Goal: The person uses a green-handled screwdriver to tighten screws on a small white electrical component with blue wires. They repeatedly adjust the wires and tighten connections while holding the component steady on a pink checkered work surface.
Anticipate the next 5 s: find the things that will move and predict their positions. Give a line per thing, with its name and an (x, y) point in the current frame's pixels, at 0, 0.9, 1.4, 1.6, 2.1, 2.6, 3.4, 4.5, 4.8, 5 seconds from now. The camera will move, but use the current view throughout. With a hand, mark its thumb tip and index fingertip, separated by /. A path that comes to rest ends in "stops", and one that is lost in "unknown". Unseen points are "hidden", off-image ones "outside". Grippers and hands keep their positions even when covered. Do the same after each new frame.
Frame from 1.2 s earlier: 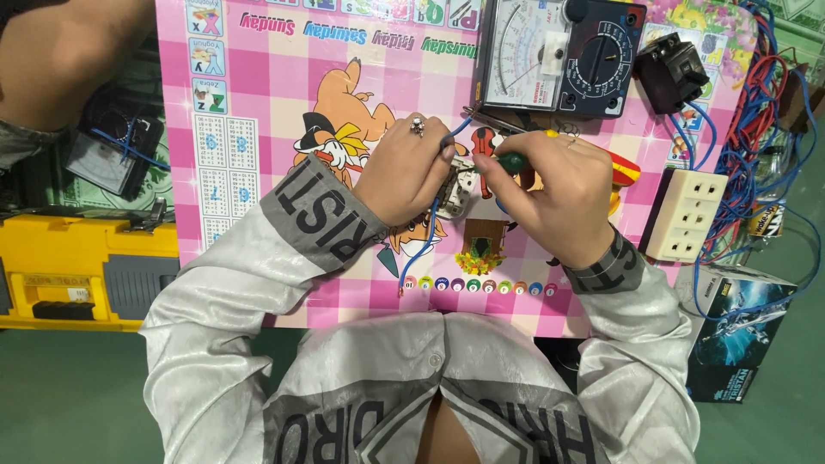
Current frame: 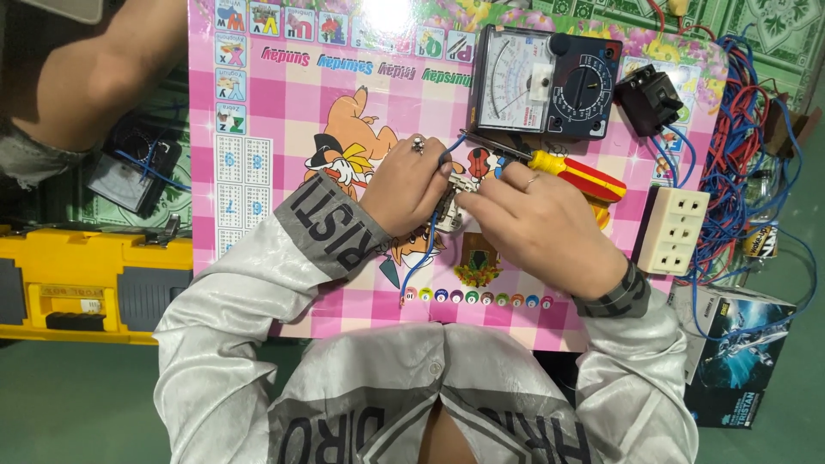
green-handled screwdriver: hidden (496, 180) (490, 180) (490, 183) (492, 206) (487, 196) hidden hidden hidden hidden
right hand: (478, 209)/(466, 202) (478, 176)/(493, 169) (477, 179)/(489, 171) (475, 183)/(490, 176) (470, 196)/(485, 194) (487, 195)/(482, 187) (471, 197)/(467, 174) (451, 190)/(452, 180) (457, 186)/(454, 177) (461, 191)/(459, 178)

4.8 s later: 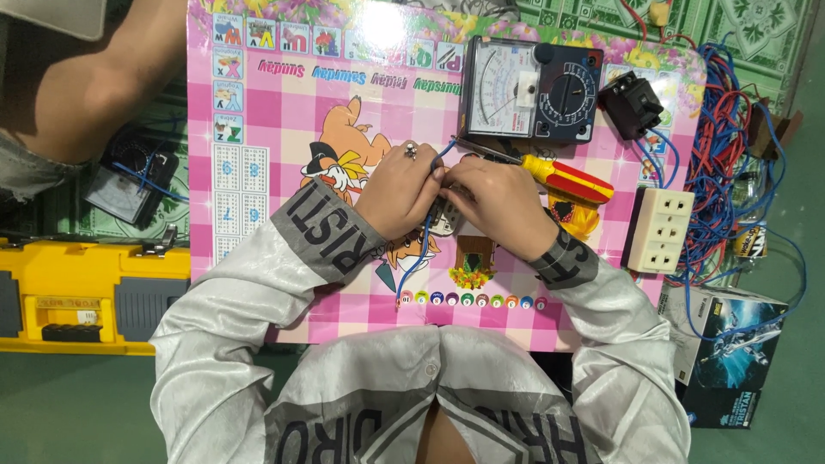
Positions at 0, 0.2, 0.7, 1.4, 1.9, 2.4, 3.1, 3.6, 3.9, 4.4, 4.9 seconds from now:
right hand: (449, 191)/(447, 181) (454, 195)/(451, 182) (457, 195)/(456, 184) (455, 197)/(459, 189) (456, 197)/(457, 189) (460, 198)/(456, 190) (458, 195)/(460, 193) (462, 200)/(459, 189) (457, 202)/(455, 190) (465, 201)/(461, 194) (456, 214)/(453, 204)

